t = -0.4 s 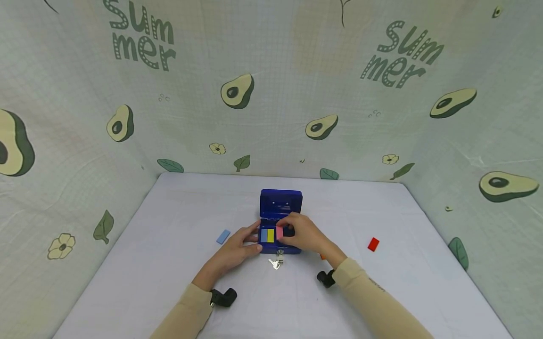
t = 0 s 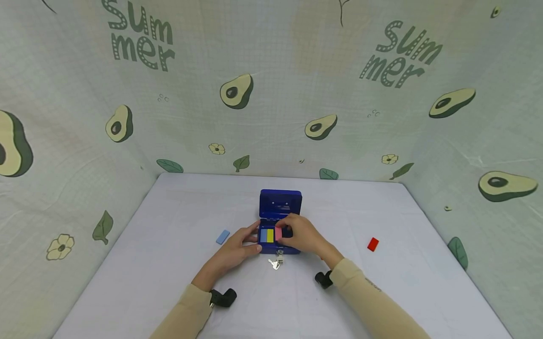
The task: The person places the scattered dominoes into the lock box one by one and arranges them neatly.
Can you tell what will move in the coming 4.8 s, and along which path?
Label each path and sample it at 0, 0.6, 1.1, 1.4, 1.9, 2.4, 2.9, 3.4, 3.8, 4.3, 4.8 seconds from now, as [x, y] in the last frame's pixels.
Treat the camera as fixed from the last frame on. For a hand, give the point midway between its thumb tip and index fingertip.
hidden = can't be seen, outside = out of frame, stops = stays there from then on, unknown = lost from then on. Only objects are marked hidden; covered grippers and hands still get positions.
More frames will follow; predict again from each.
right hand: [279, 237] [278, 237] [277, 238] [277, 238] [277, 239] [277, 238] [279, 236] [283, 236] [288, 236] [303, 237] [323, 244]

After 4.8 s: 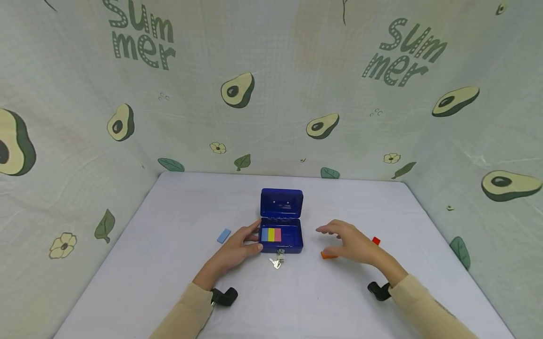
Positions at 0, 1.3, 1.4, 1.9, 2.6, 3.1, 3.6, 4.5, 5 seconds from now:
orange domino: [328, 255] [328, 255] [329, 257] [328, 260] [326, 264] [323, 263] [324, 259] [316, 254] [301, 239]
right hand: [323, 244] [330, 259] [329, 259] [327, 264] [327, 267] [323, 267] [324, 267] [319, 256] [304, 242]

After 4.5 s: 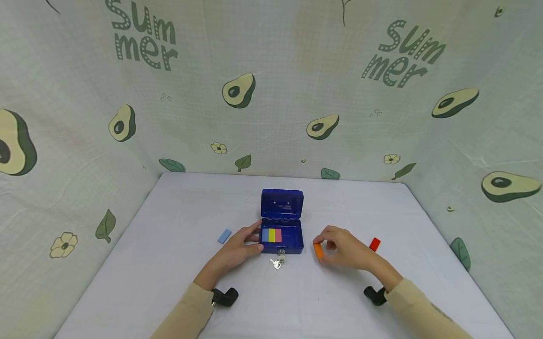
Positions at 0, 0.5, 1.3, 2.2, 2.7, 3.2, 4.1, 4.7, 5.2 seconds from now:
orange domino: [319, 250] [304, 236] [292, 231] [289, 232] [288, 234] stops
right hand: [320, 255] [305, 241] [291, 235] [289, 236] [288, 238] stops

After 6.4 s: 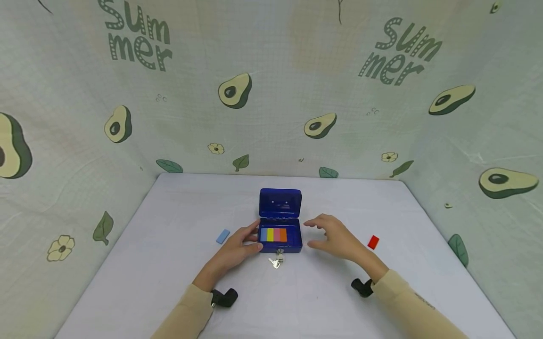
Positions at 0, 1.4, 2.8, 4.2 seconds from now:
red domino: [373, 242] [373, 242] [369, 242] [329, 229]
right hand: [309, 237] [380, 248] [373, 248] [332, 233]

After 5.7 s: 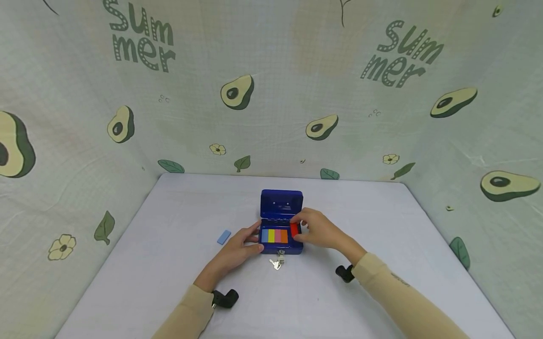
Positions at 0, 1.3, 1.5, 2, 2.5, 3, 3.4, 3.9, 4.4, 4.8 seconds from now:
right hand: [295, 233] [291, 239] [291, 241] [290, 240] [290, 241] [290, 241] [289, 241] [291, 236] [303, 227] [306, 228]

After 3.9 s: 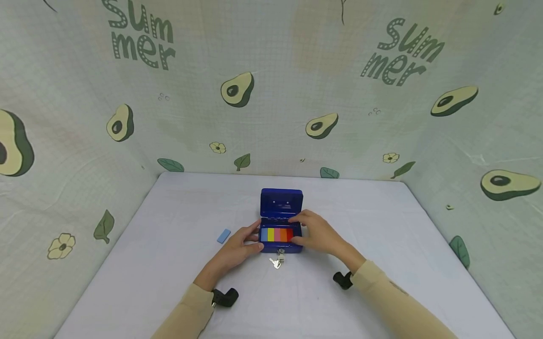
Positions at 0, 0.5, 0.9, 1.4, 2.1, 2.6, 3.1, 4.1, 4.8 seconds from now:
right hand: [292, 234] [304, 225] [307, 226] [307, 231] [304, 235] stops

